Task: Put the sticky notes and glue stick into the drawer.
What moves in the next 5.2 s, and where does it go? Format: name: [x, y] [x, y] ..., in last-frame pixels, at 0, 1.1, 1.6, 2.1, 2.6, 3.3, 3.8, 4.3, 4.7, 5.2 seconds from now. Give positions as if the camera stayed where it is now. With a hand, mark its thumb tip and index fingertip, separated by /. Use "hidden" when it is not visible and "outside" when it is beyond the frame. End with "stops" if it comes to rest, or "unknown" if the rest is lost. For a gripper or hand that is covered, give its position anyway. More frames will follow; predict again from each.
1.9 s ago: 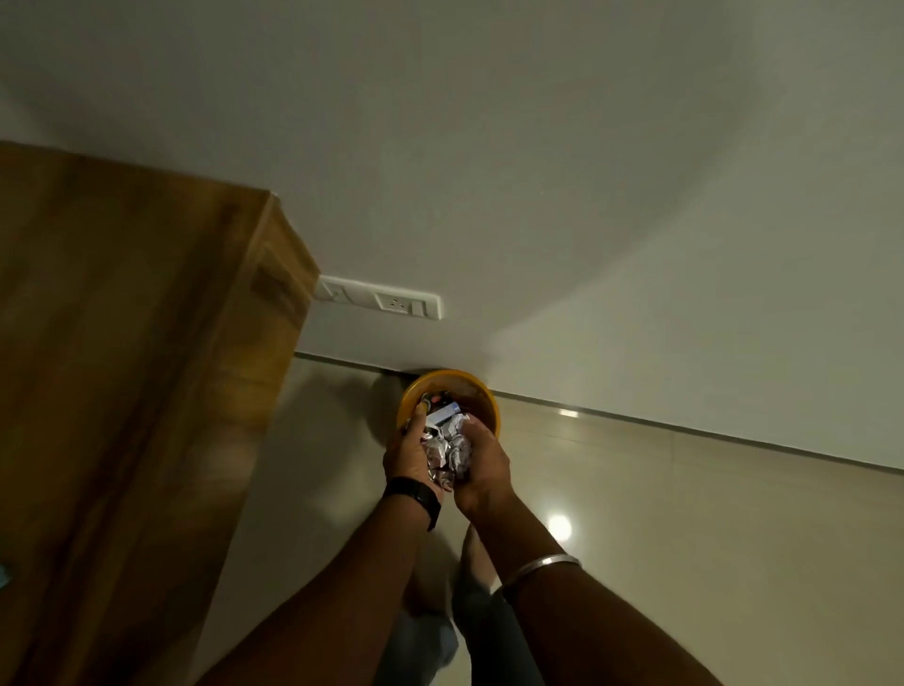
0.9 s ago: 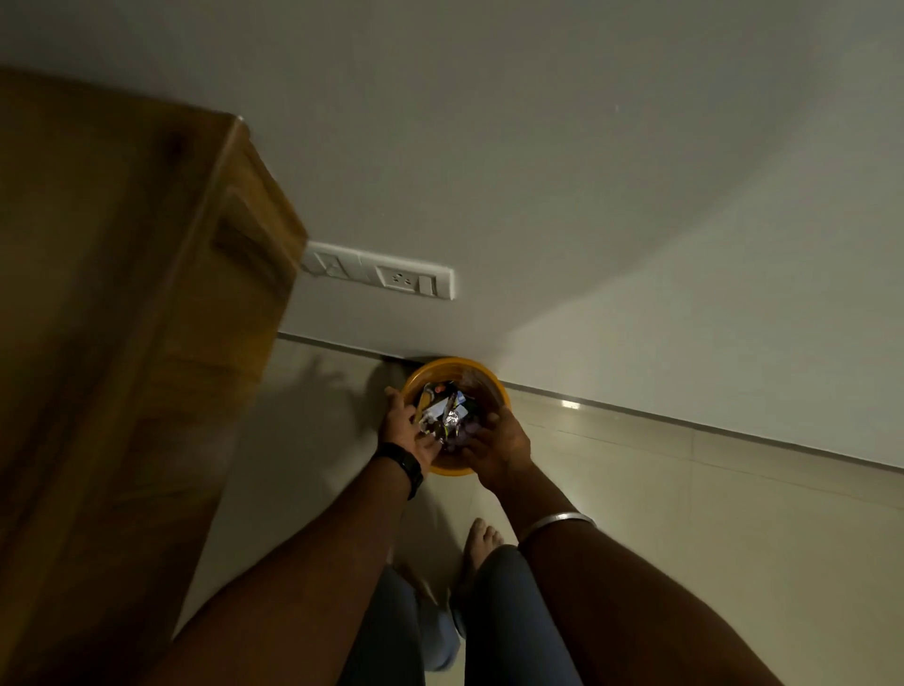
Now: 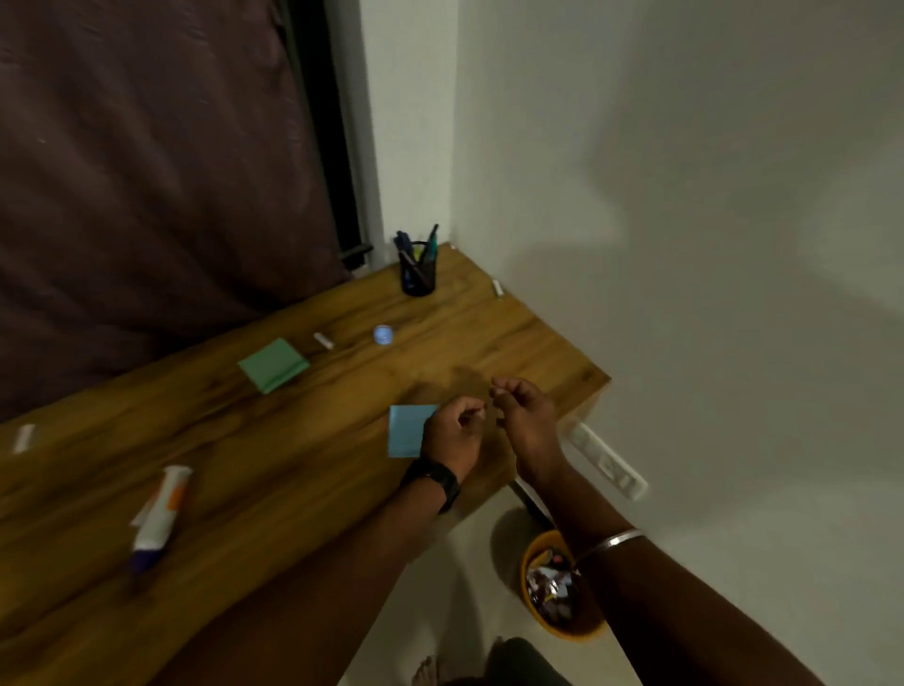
blue sticky note pad: [411, 430] [365, 416] [248, 399] [268, 377] [277, 368] [165, 438] [48, 539] [67, 547] [103, 649] outside
green sticky note pad: [273, 365] [273, 365] [279, 368] [300, 374] [305, 392] [211, 459] [117, 544] [137, 560] [162, 664] outside
small round blue cap: [383, 335] [383, 335] [383, 335] [383, 335] hidden hidden hidden [205, 488] hidden hidden
white glue bottle with blue nozzle: [161, 515] [161, 515] [161, 515] [161, 515] [161, 515] [164, 523] [166, 529] [199, 476] [220, 581] outside
left hand: [472, 415]/[479, 410] [348, 404]/[344, 412] [223, 398]/[225, 405] [250, 368]/[230, 381] [257, 358]/[249, 369] [135, 428]/[154, 453] outside/[33, 566] [31, 556]/[56, 564] [73, 661]/[80, 646] outside
right hand: [491, 392]/[483, 386] [333, 381]/[338, 386] [287, 367]/[296, 346] [299, 372]/[292, 367] [371, 342]/[367, 326] [243, 419]/[230, 416] [184, 508]/[162, 494] [168, 507]/[187, 481] [176, 614]/[187, 601] outside

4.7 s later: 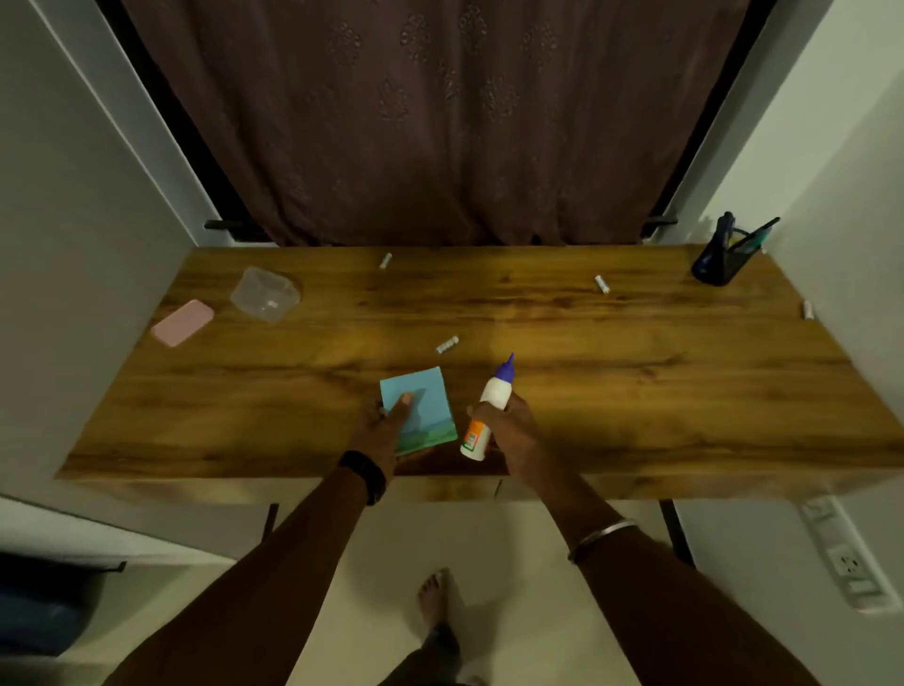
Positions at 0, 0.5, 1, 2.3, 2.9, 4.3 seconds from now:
blue sticky note pad: [417, 403] [404, 570] [420, 582] [358, 565] [349, 560] [392, 564]
green sticky note pad: [427, 440] [415, 579] [439, 608] [407, 591] [393, 575] [428, 590]
white glue bottle with blue nozzle: [489, 409] [460, 530] [498, 576] [463, 549] [447, 532] [457, 563]
wooden desk drawer: [318, 489] [318, 489] [318, 489] [280, 547] [277, 570] [277, 570]
left hand: [413, 396]/[409, 393] [414, 528]/[405, 511] [369, 509]/[393, 524] [337, 577]/[386, 576] [394, 509]/[398, 509] [434, 560]/[405, 541]
right hand: [470, 408]/[479, 404] [432, 546]/[442, 519] [468, 581]/[467, 554] [436, 557]/[431, 530] [420, 530]/[425, 518] [438, 534]/[445, 531]

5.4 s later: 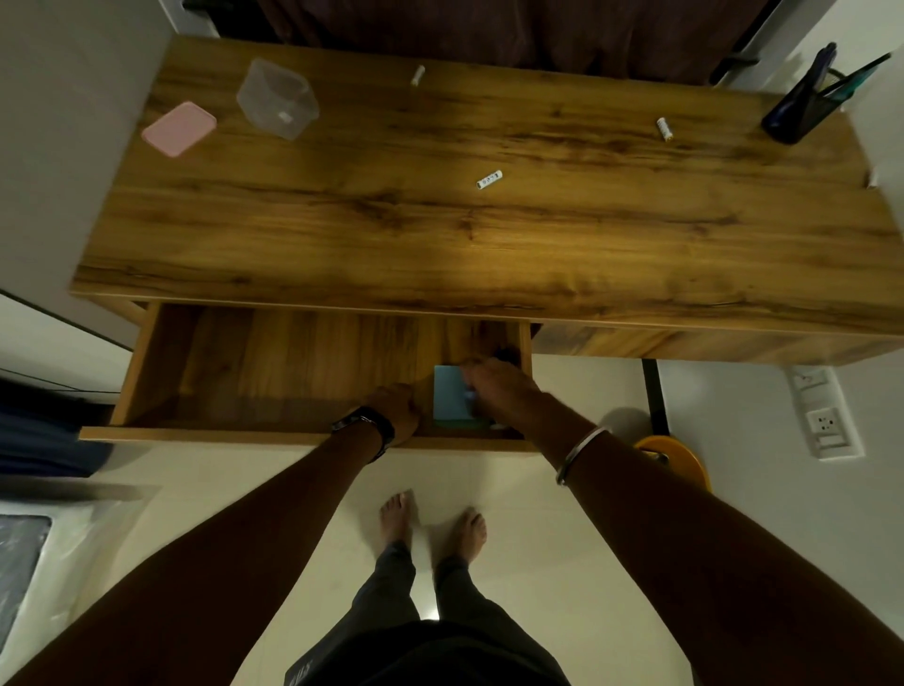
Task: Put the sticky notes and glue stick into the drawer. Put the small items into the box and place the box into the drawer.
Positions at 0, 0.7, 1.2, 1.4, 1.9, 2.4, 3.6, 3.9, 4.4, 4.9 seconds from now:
blue sticky note pad: [453, 393] [451, 395] [434, 349] [434, 349] hidden hidden hidden hidden hidden hidden
wooden desk drawer: [318, 396] [318, 396] [318, 383] [323, 366] [327, 325] [322, 316] hidden hidden hidden hidden
clear plastic box: [277, 99] [277, 99] [277, 99] [277, 99] [277, 99] [277, 99] [287, 100] [313, 86] [416, 106] [421, 136]
left hand: [417, 404]/[410, 399] [438, 419]/[424, 409] [397, 441]/[377, 342] [397, 404]/[371, 307] [366, 331]/[376, 297] [397, 314]/[382, 289] [268, 72]/[234, 50] [315, 71]/[298, 61] [408, 124]/[398, 82] [386, 74]/[385, 85]
right hand: [467, 402]/[467, 379] [442, 399]/[451, 372] [438, 437]/[444, 334] [438, 404]/[454, 306] [453, 330]/[457, 293] [429, 307]/[453, 288] [311, 99]/[312, 80] [332, 93]/[343, 67] [412, 111]/[444, 94] [474, 193]/[485, 176]

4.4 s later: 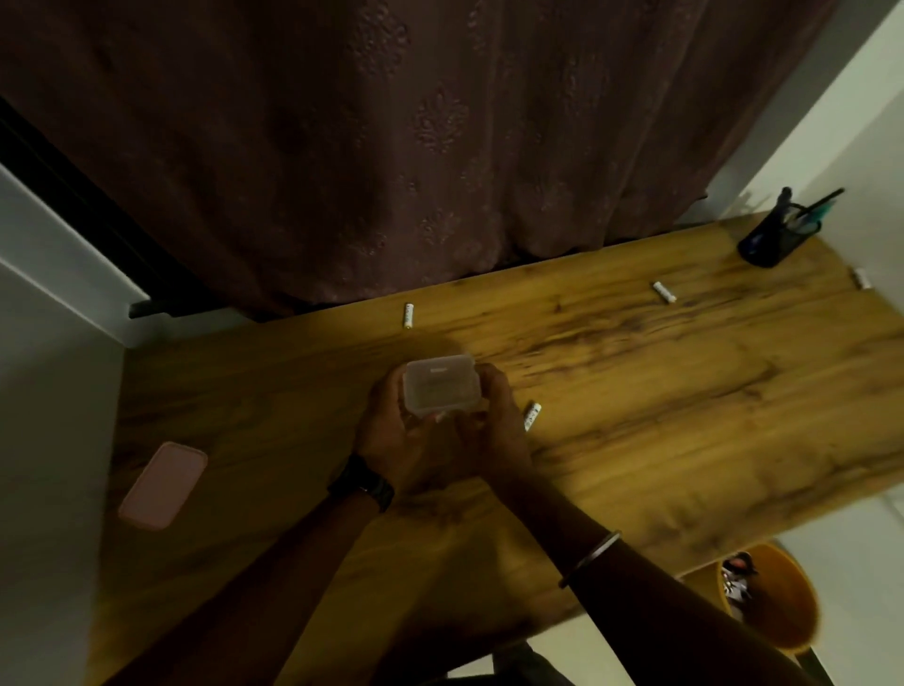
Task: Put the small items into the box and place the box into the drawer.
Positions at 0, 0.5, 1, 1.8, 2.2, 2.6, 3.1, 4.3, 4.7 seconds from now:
small white battery: [531, 416] [525, 422] [523, 374] hidden hidden hidden hidden hidden hidden
small white battery: [408, 315] [408, 315] [410, 315] [510, 287] [607, 286] [699, 284] [803, 282] hidden hidden
left hand: [443, 415]/[415, 368] [397, 360]/[394, 362] [425, 330]/[411, 318] [524, 289]/[517, 288] [636, 299]/[637, 308] [677, 290]/[642, 269] [828, 275]/[809, 291] [619, 282]/[612, 317] [467, 326]/[455, 347]
right hand: [445, 403]/[470, 367] [522, 439]/[522, 409] [529, 379]/[518, 362] [625, 342]/[621, 336] [665, 299]/[675, 288] [759, 299]/[754, 286] [856, 296]/[863, 273] [638, 291]/[637, 318] [491, 322]/[483, 335]

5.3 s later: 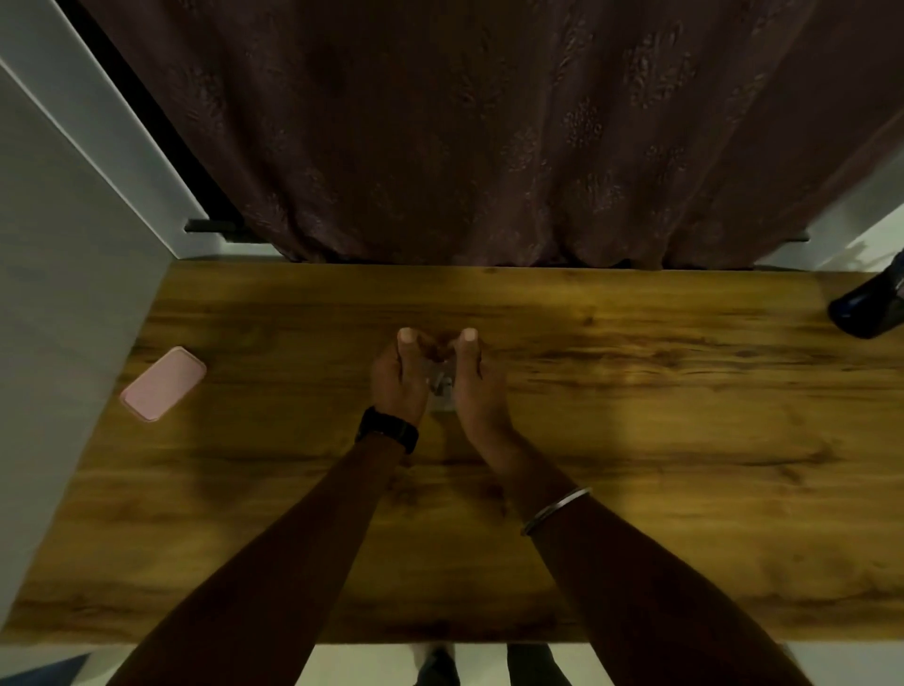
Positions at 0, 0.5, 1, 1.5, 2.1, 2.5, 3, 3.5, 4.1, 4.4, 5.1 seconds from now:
wooden desk drawer: hidden hidden hidden hidden hidden hidden hidden hidden hidden outside [331, 616]
clear plastic box: [442, 388] [442, 388] [442, 388] [442, 388] [442, 388] [442, 388] [434, 399] [436, 401] [464, 443] [502, 529] [514, 654]
pink box lid: [162, 383] [162, 383] [162, 382] [171, 394] [326, 334] [432, 357] [437, 371] [439, 373] [465, 413] [506, 494] [526, 617]
left hand: [400, 330]/[431, 350] [338, 351]/[353, 354] [168, 416]/[149, 397] [130, 422]/[135, 412] [267, 327]/[300, 354] [406, 394]/[404, 336] [415, 403]/[422, 338] [416, 404]/[421, 341] [449, 443]/[452, 382] [491, 542]/[469, 467] [391, 619]/[433, 605]
right hand: [472, 332]/[444, 351] [356, 317]/[353, 337] [211, 375]/[196, 374] [203, 373]/[198, 357] [348, 337]/[344, 329] [441, 395]/[435, 344] [446, 409]/[450, 343] [442, 414]/[447, 349] [460, 457]/[474, 376] [510, 568]/[520, 490] outside/[544, 586]

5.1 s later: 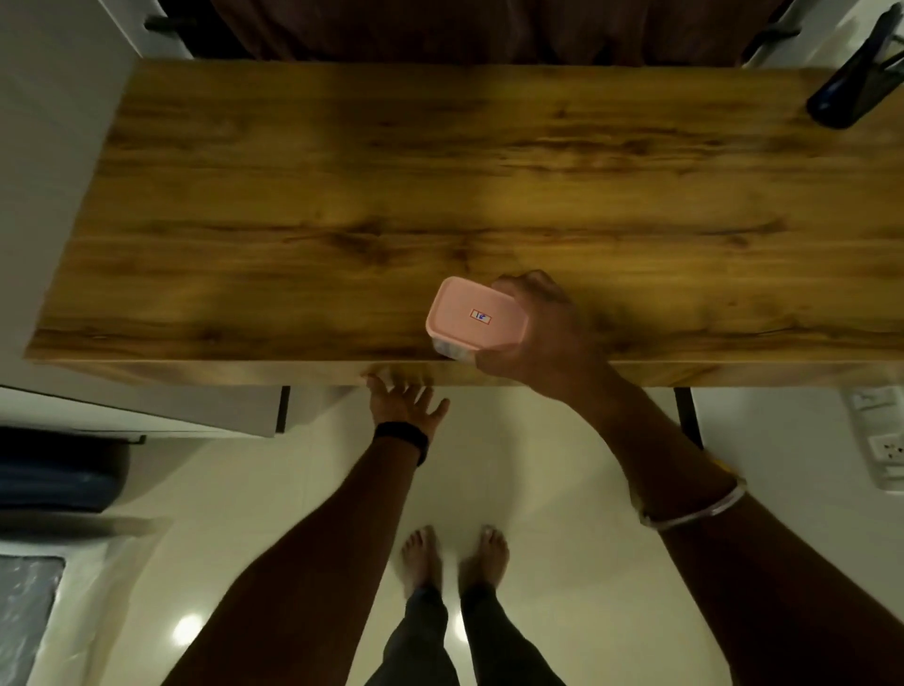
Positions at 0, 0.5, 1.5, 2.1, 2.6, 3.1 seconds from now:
wooden desk drawer: [318, 372] [313, 388] [293, 454] [293, 454] [294, 459] [311, 403]
clear plastic box: [466, 344] [451, 350] [390, 457] [410, 444] stops
pink box lid: [477, 315] [465, 316] [389, 447] [407, 438] stops
left hand: [370, 373]/[411, 379] [353, 398]/[412, 396] [360, 442]/[349, 418] [407, 466]/[395, 441] [354, 532]/[343, 401] [357, 420]/[338, 335]
right hand: [469, 355]/[493, 289] [452, 360]/[480, 293] [419, 444]/[374, 408] [428, 431]/[396, 391] [431, 518]/[436, 394] [439, 419]/[456, 330]

